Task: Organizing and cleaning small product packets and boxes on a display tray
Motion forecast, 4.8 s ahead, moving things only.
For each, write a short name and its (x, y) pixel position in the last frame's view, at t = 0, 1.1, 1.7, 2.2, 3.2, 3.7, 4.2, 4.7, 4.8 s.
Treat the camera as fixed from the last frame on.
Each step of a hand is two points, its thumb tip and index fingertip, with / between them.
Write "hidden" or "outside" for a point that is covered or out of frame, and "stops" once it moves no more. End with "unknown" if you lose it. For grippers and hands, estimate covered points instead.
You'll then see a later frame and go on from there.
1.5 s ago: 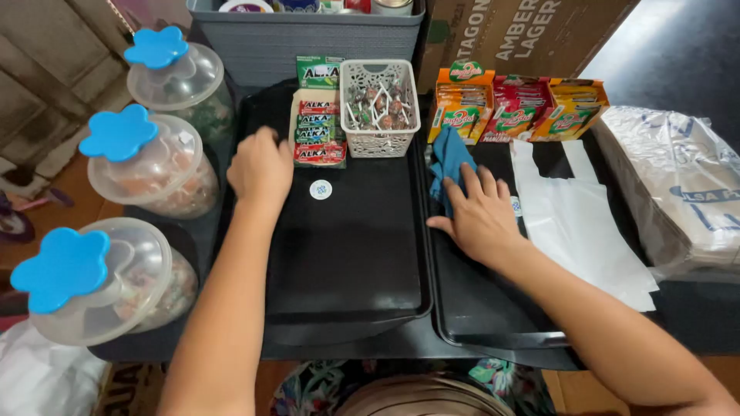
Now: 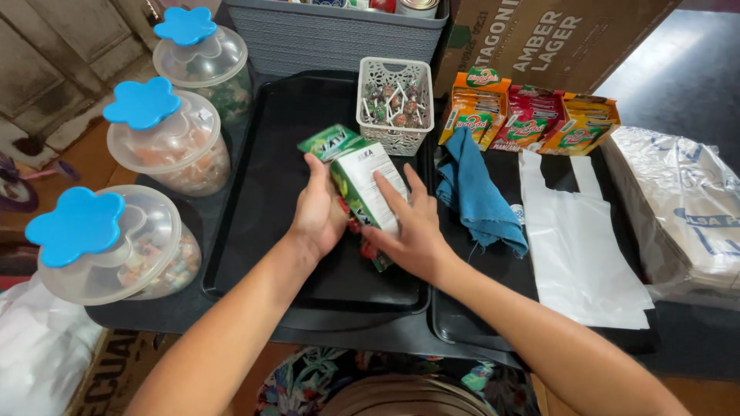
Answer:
green ALKA cardboard display box: (363, 185) (404, 156) (414, 151) (355, 156) (425, 174) (398, 141) (430, 217) (311, 115) (293, 132)
blue cleaning cloth: (479, 194) (479, 194) (479, 194) (459, 160) (399, 171) (374, 250) (428, 164) (395, 229) (412, 214)
left hand: (311, 153)/(344, 144) (430, 232)/(421, 199) (341, 163)/(334, 151) (353, 214)/(342, 167) (393, 275)/(383, 183) (345, 191)/(352, 178) (413, 198)/(386, 145) (315, 150)/(264, 95) (288, 163)/(249, 107)
right hand: (363, 233)/(377, 172) (444, 181)/(418, 188) (465, 169)/(417, 172) (443, 202)/(452, 151) (422, 219)/(393, 164) (405, 268)/(364, 244) (418, 247)/(420, 173) (383, 249)/(388, 237) (395, 225)/(402, 213)

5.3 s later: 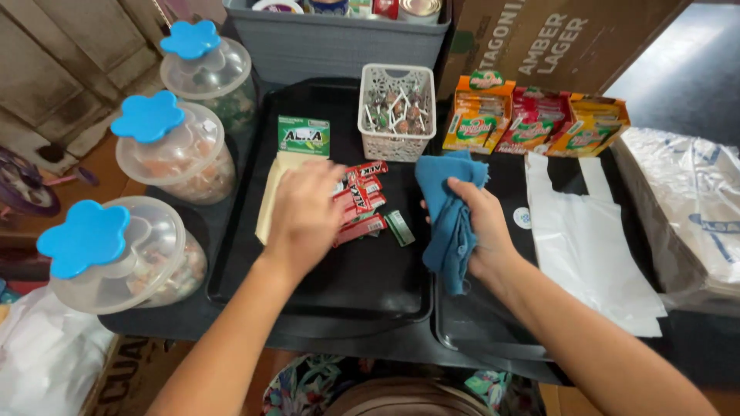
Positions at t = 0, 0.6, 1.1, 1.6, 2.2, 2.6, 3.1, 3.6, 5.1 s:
blue cleaning cloth: (449, 214) (435, 235) (434, 232) (428, 237) (455, 228) (451, 227) (446, 230) (445, 233) (435, 237)
red ALKA candy packet: hidden (368, 189) (368, 191) (443, 203) (347, 168) (317, 167) stops
red ALKA candy packet: hidden hidden hidden (358, 195) (358, 195) (358, 195) (358, 195) (358, 195) (433, 209)
left hand: (349, 200)/(343, 169) (377, 196)/(352, 183) (366, 209)/(347, 209) (402, 250)/(409, 238) (330, 169)/(324, 173) (301, 163)/(300, 162) (303, 205)/(311, 188) (296, 184)/(299, 172) (408, 236)/(427, 220)
right hand: (445, 182)/(448, 189) (443, 203)/(437, 211) (438, 206)/(434, 206) (410, 224)/(420, 214) (449, 201)/(458, 204) (445, 204)/(454, 207) (434, 207)/(446, 210) (435, 208)/(447, 211) (410, 236)/(424, 222)

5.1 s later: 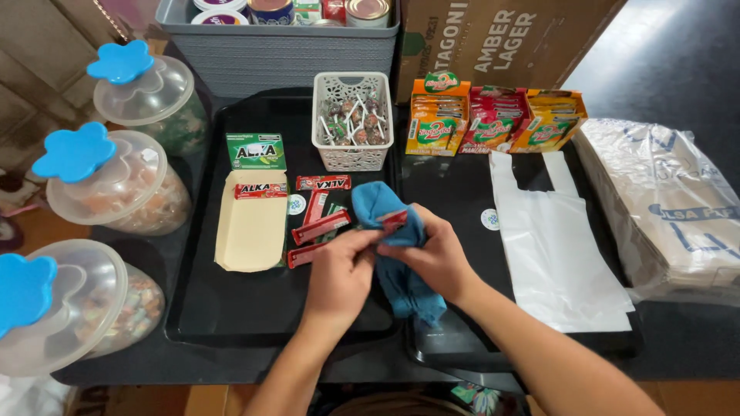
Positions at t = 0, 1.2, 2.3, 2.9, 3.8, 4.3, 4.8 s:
blue cleaning cloth: (395, 248) (392, 261) (404, 248) (393, 254) (395, 266) (390, 260) (397, 253)
red ALKA candy packet: (392, 220) (262, 204) (254, 199) stops
red ALKA candy packet: (324, 183) (324, 183) (335, 175) (381, 221) (260, 215) (256, 214) (249, 215)
left hand: (371, 248)/(389, 230) (260, 210)/(247, 190) (314, 178)/(313, 180) (368, 240)/(390, 218) (258, 213)/(253, 195) (263, 241)/(258, 231) (270, 219)/(269, 211)
right hand: (370, 249)/(384, 234) (367, 250)/(377, 240) (402, 202)/(404, 228) (374, 256)/(374, 233) (366, 252)/(375, 243) (364, 249)/(373, 238) (377, 231)/(383, 228)

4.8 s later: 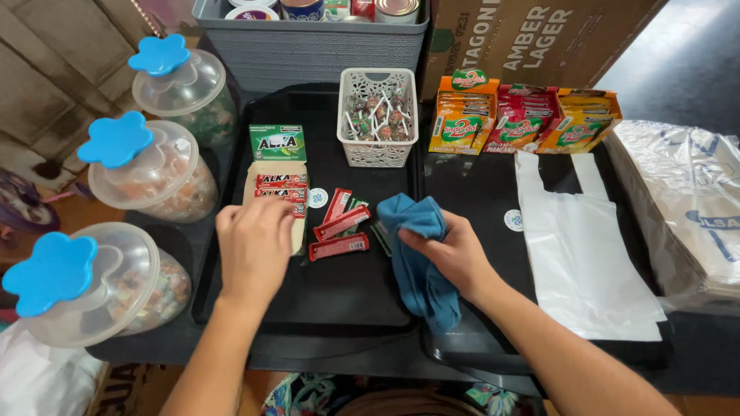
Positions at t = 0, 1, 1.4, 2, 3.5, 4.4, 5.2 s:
blue cleaning cloth: (419, 257) (406, 257) (411, 265) (419, 249) (399, 216) (417, 278) (418, 264)
red ALKA candy packet: (341, 223) (402, 239) (379, 233) (278, 232) (276, 220) stops
red ALKA candy packet: (339, 246) (339, 246) (339, 246) (339, 246) hidden (377, 246) (276, 240)
left hand: (293, 217)/(293, 209) (403, 247)/(406, 238) (386, 235)/(377, 221) (259, 230)/(264, 224) (388, 239)/(393, 213) (386, 245)/(385, 234) (266, 237)/(258, 221)
right hand: (399, 233)/(405, 231) (392, 269)/(385, 214) (390, 265)/(394, 249) (399, 237)/(405, 221) (376, 266)/(387, 203) (379, 265)/(383, 250) (380, 242)/(390, 231)

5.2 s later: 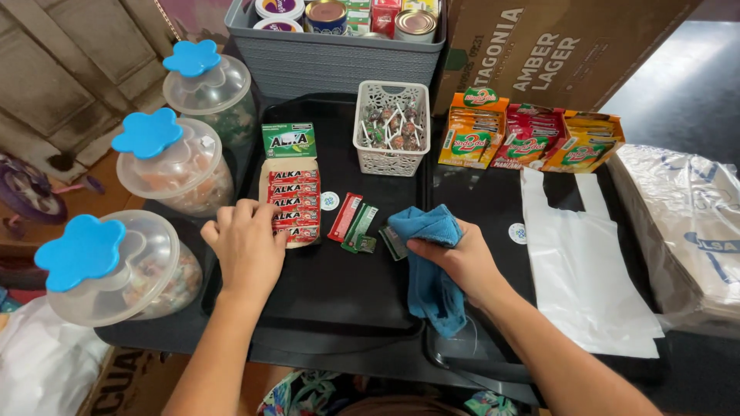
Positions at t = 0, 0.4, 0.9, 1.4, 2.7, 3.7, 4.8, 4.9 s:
blue cleaning cloth: (430, 263) (430, 257) (428, 244) (435, 241) (433, 260) (426, 232) (437, 276) (441, 269)
red ALKA candy packet: (296, 233) (302, 231) (312, 228) stops
red ALKA candy packet: (345, 216) (345, 216) (371, 184) (445, 214) (305, 172) stops
long green ALKA candy packet: (360, 226) (360, 226) (360, 226) (360, 226) (360, 226) (418, 211) (389, 240) (336, 192)
left hand: (282, 233)/(275, 216) (340, 212)/(336, 216) (354, 195)/(350, 195) (434, 223)/(443, 211) (294, 162)/(292, 167) (403, 228)/(409, 211) (382, 241)/(373, 227) (328, 201)/(323, 183)
right hand: (395, 241)/(405, 231) (400, 236)/(409, 227) (430, 220)/(429, 230) (413, 241)/(424, 229) (404, 251)/(415, 234) (413, 235)/(424, 215) (407, 249)/(425, 256) (420, 235)/(437, 246)

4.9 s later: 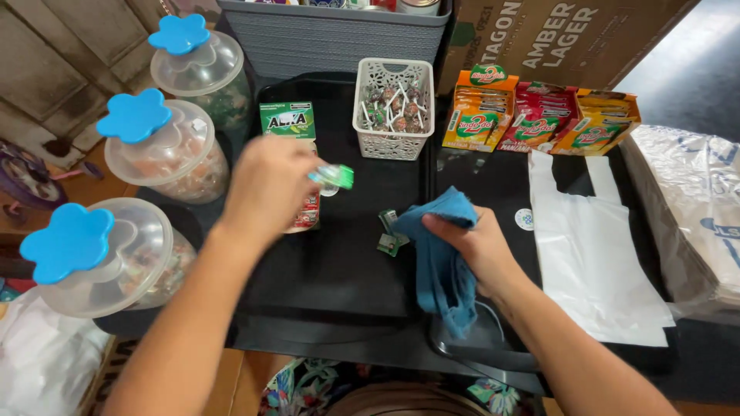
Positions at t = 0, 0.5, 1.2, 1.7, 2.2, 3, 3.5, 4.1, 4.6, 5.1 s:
blue cleaning cloth: (441, 257) (440, 251) (445, 224) (446, 221) (442, 243) (455, 234) (449, 237) (417, 232) (422, 267) (422, 266)
long green ALKA candy packet: (331, 176) (303, 174) (300, 167) (300, 167) (300, 167) (300, 167) (300, 167) (300, 167) (300, 167) hidden
short green ALKA candy packet: (391, 223) (391, 223) (389, 215) (388, 210) (444, 198) (347, 166) (307, 185) (300, 182) stops
tiny green candy packet: (387, 245) (387, 245) (387, 245) (387, 245) (387, 245) (387, 245) (387, 245) (390, 234) (393, 226) (318, 175)
left hand: (323, 185)/(318, 166) (302, 175)/(304, 157) (409, 246)/(393, 216) (391, 212)/(379, 186) (434, 202)/(435, 193) (345, 171)/(348, 157) (306, 197)/(313, 188) (394, 232)/(396, 223) (379, 212)/(385, 223) (322, 172)/(319, 169)
right hand: (419, 221)/(436, 232) (416, 221)/(430, 228) (436, 198)/(444, 208) (433, 195)/(442, 205) (409, 218)/(421, 215) (441, 195)/(452, 204) (438, 202)/(448, 207) (399, 247)/(411, 203) (397, 255)/(405, 252) (397, 252)/(399, 243)

